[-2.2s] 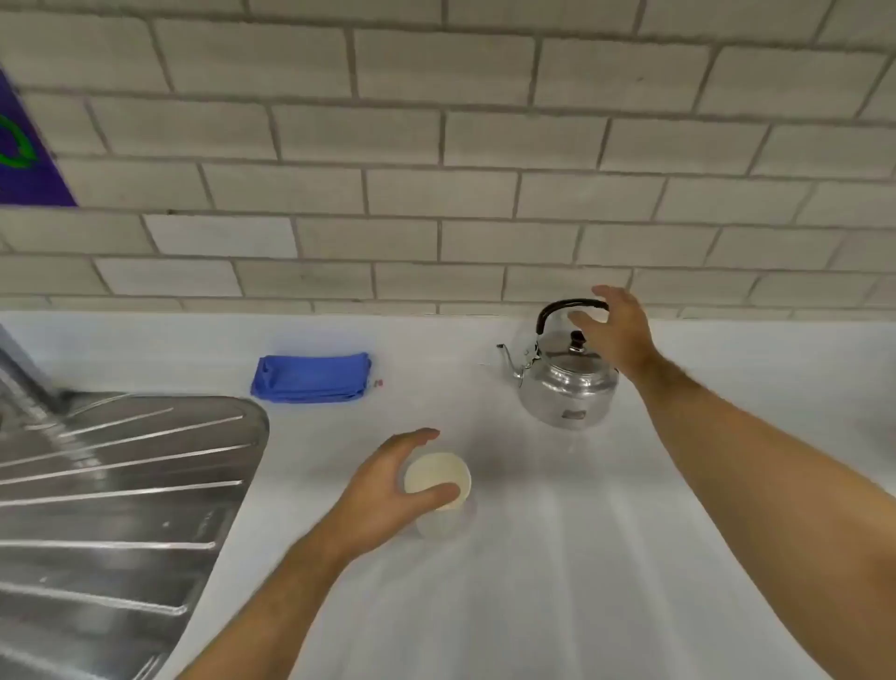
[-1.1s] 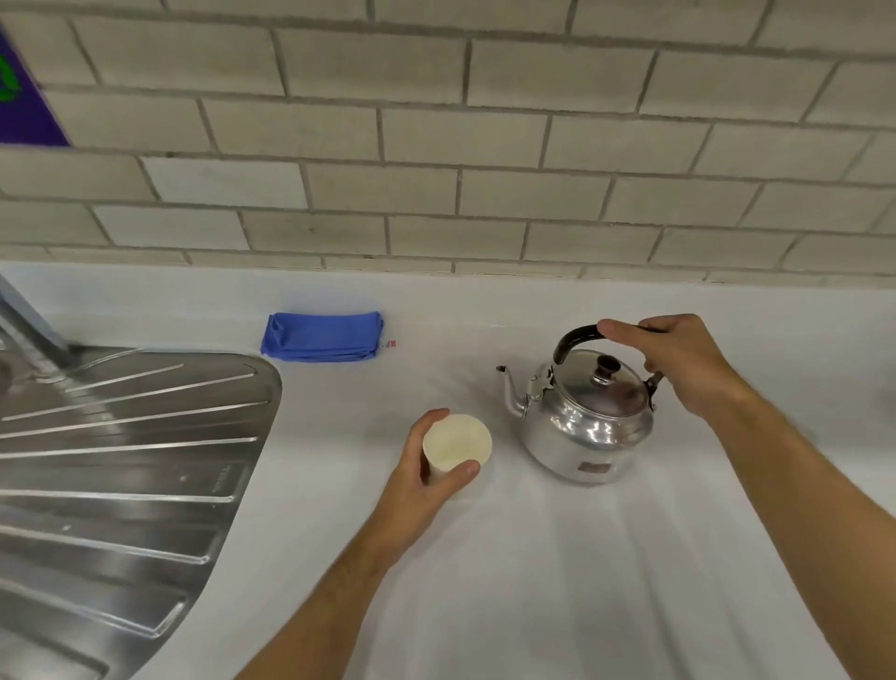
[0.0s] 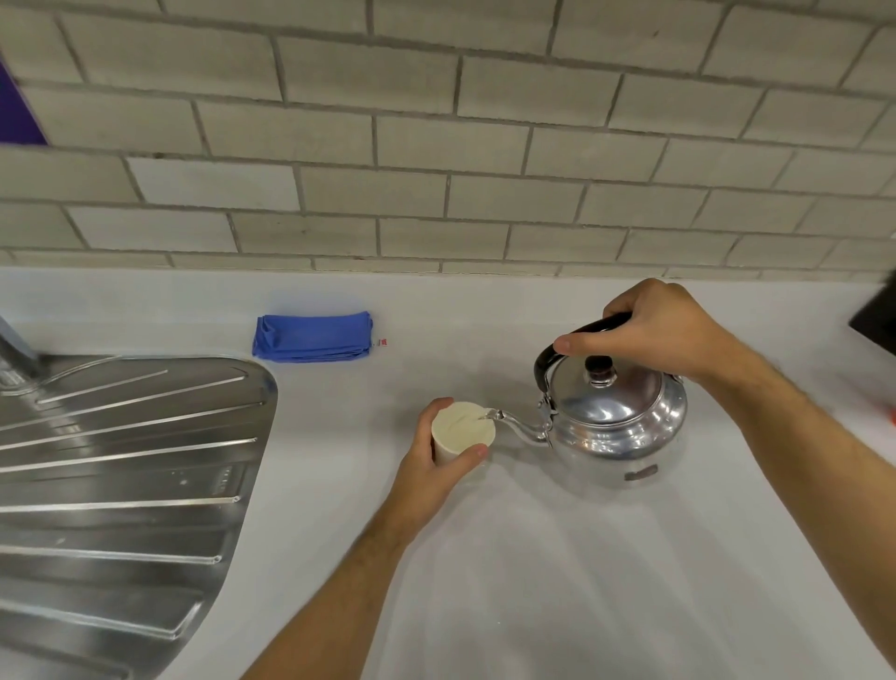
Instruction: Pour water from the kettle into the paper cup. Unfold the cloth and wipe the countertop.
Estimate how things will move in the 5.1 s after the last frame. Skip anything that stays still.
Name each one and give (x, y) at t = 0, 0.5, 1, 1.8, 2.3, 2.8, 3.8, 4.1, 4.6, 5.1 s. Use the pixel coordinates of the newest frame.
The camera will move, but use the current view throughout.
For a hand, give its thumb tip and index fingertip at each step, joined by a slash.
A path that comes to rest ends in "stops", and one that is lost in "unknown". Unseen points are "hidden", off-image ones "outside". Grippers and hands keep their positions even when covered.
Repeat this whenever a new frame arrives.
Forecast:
silver kettle with black handle: (613, 421) (625, 414) (631, 409) (636, 407) (634, 406) (610, 429) (574, 331) stops
left hand: (485, 452)/(458, 403) (486, 454)/(459, 402) (484, 453)/(459, 403) (485, 453)/(458, 404) (487, 453)/(460, 402) (491, 475)/(451, 402) (479, 475)/(459, 415) (483, 475)/(458, 416) (387, 440)/(396, 390) (292, 359)/(294, 325)
right hand: (556, 345)/(626, 355) (557, 345)/(609, 352) (559, 344)/(631, 346) (558, 346)/(626, 346) (556, 349)/(626, 344) (566, 354)/(638, 360) (576, 253)/(622, 287) (572, 256)/(603, 289) (554, 254)/(558, 244) (370, 314)/(380, 313)

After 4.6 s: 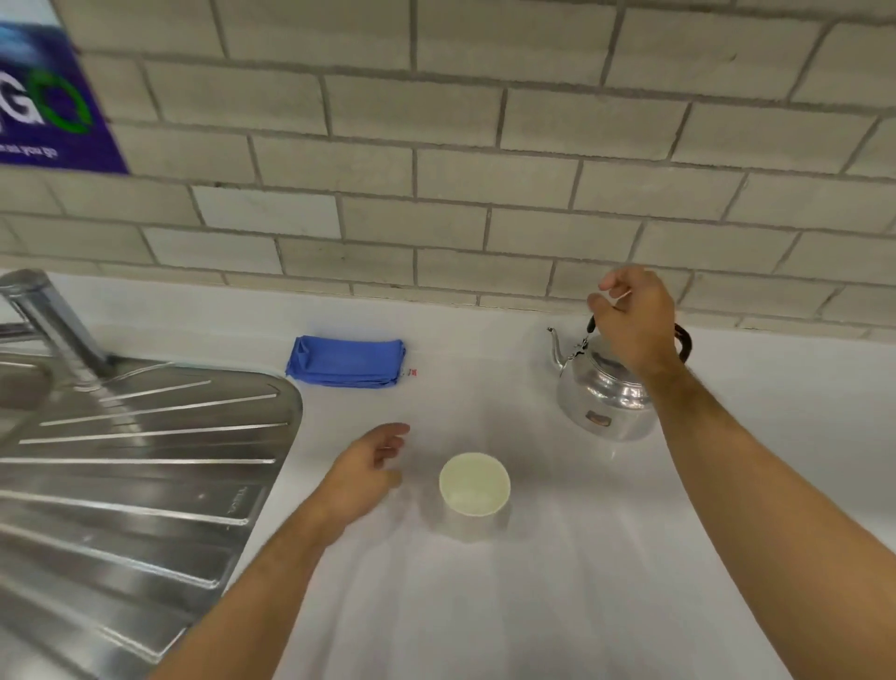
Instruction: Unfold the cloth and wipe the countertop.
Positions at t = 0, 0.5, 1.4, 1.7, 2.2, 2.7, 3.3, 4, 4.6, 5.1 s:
folded blue cloth: (346, 359) (349, 359) (339, 345) (342, 482) (343, 529) (390, 458) (370, 455) outside (586, 673) (605, 655)
left hand: (394, 483)/(411, 430) (318, 383)/(325, 348) (319, 338)/(324, 323) (321, 467)/(336, 445) (356, 535)/(358, 483) (409, 465)/(419, 429) (388, 461)/(391, 421) outside/(324, 625) outside/(608, 606) (420, 578)/(447, 556)
right hand: (596, 298)/(601, 287) (400, 344)/(411, 343) (339, 299)/(335, 285) (359, 402)/(349, 383) (569, 505)/(575, 472) (569, 563)/(591, 520) (570, 564)/(588, 518) (565, 568)/(589, 522) (608, 542)/(607, 511) (544, 624)/(582, 569)

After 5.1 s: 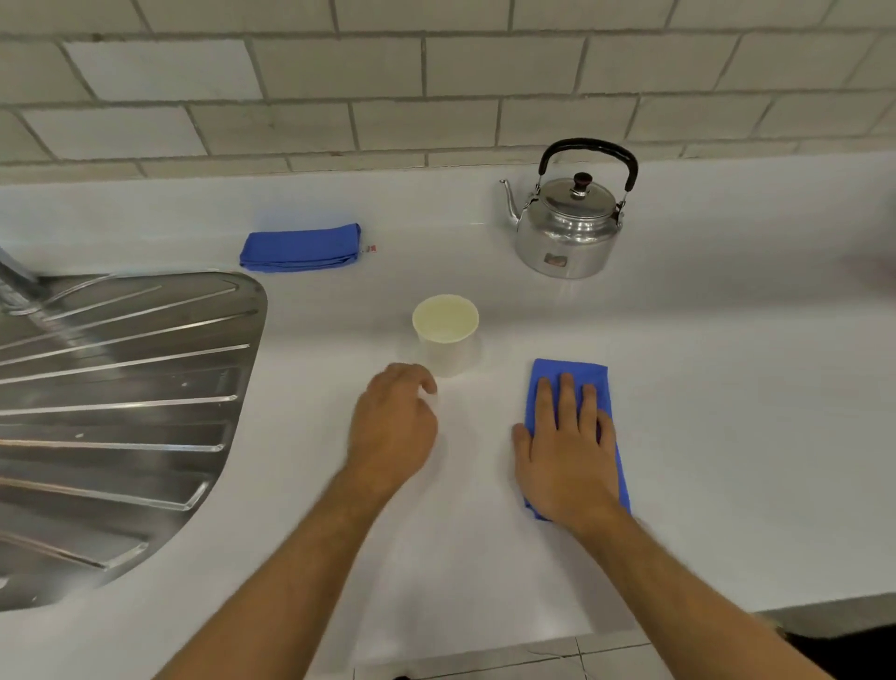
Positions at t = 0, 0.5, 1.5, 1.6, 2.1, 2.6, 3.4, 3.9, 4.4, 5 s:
folded blue cloth: (574, 437) (535, 366) (531, 385) (531, 398) (591, 427) (545, 349) (673, 425) (467, 475) (341, 414) (379, 308)
left hand: (410, 402)/(432, 384) (375, 375)/(366, 338) (375, 375)/(368, 338) (375, 375)/(368, 338) (376, 375)/(367, 337) (375, 375)/(366, 336) (375, 376)/(367, 339) (339, 386)/(342, 353) (360, 420)/(343, 385) (396, 320)/(398, 285)
right hand: (522, 423)/(551, 380) (492, 368)/(486, 333) (489, 383)/(477, 348) (488, 395)/(480, 357) (546, 427)/(539, 385) (509, 358)/(500, 323) (616, 417)/(631, 372) (377, 486)/(434, 416) (379, 411)/(378, 431) (547, 348)/(547, 316)

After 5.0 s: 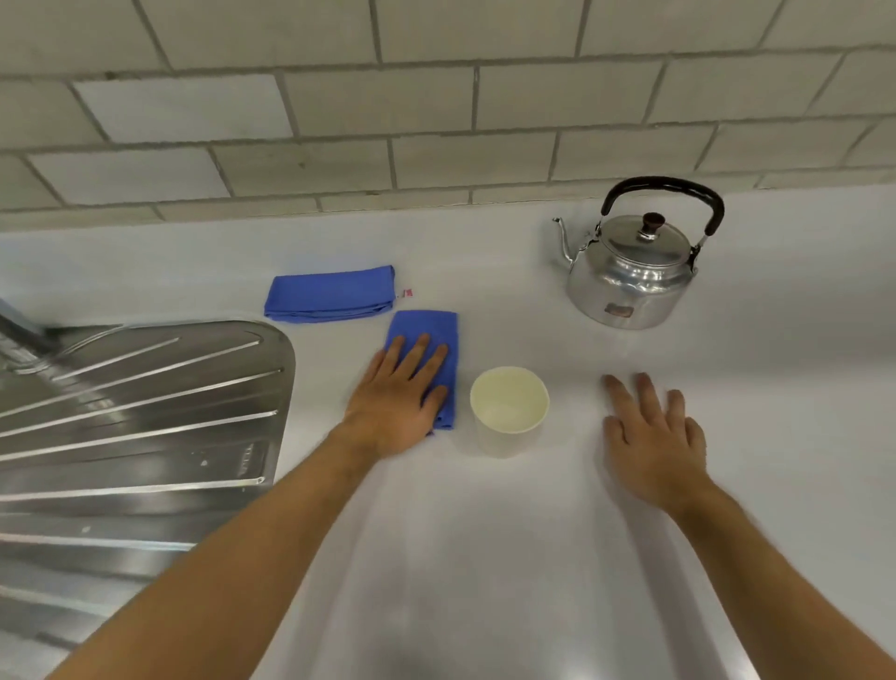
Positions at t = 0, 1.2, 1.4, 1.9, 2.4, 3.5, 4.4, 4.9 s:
folded blue cloth: (421, 369) (434, 336) (399, 382) (431, 521) (600, 553) (546, 393) (495, 294) (576, 406)
left hand: (442, 384)/(442, 341) (458, 352)/(444, 313) (420, 399)/(411, 354) (474, 546)/(433, 474) (638, 573)/(624, 502) (423, 456)/(401, 408) (426, 456)/(405, 397) (422, 463)/(400, 416)
right hand: (617, 419)/(613, 377) (610, 411)/(610, 371) (610, 411)/(610, 372) (608, 431)/(606, 391) (631, 496)/(596, 491) (538, 412)/(520, 374) (471, 302)/(463, 276) (556, 415)/(535, 379)

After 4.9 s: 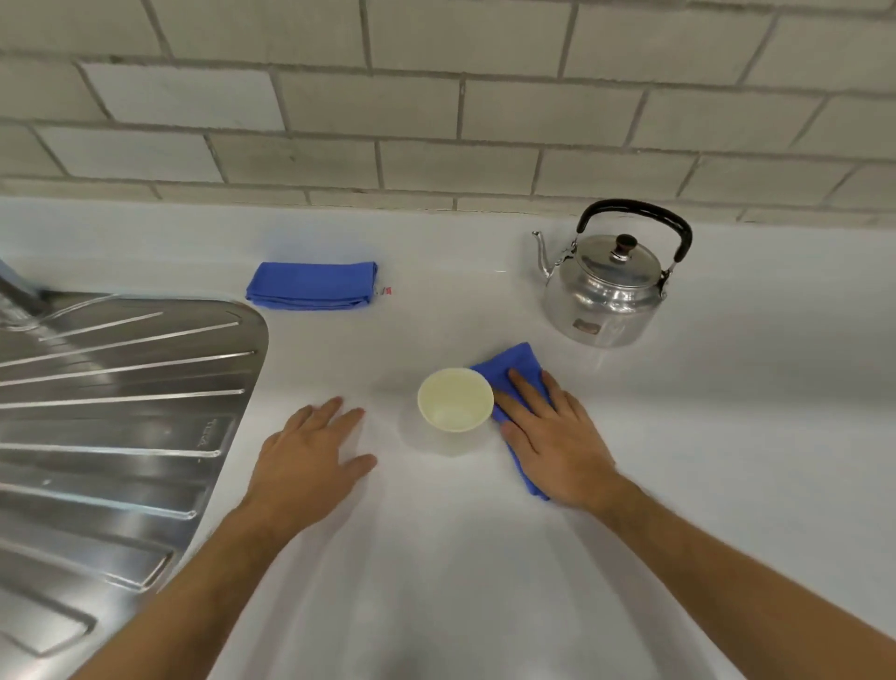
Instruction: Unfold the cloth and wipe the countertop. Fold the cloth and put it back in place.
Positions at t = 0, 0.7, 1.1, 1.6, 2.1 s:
folded blue cloth: (529, 415) (572, 450) (646, 387) (331, 260) (307, 275)
left hand: (371, 454)/(358, 407) (545, 488)/(515, 464) (637, 450)/(631, 432) (288, 290)/(244, 242) (261, 284)/(270, 267)
right hand: (508, 421)/(494, 384) (573, 412)/(586, 392) (626, 332)/(622, 304) (385, 223)/(386, 226) (358, 282)/(355, 271)

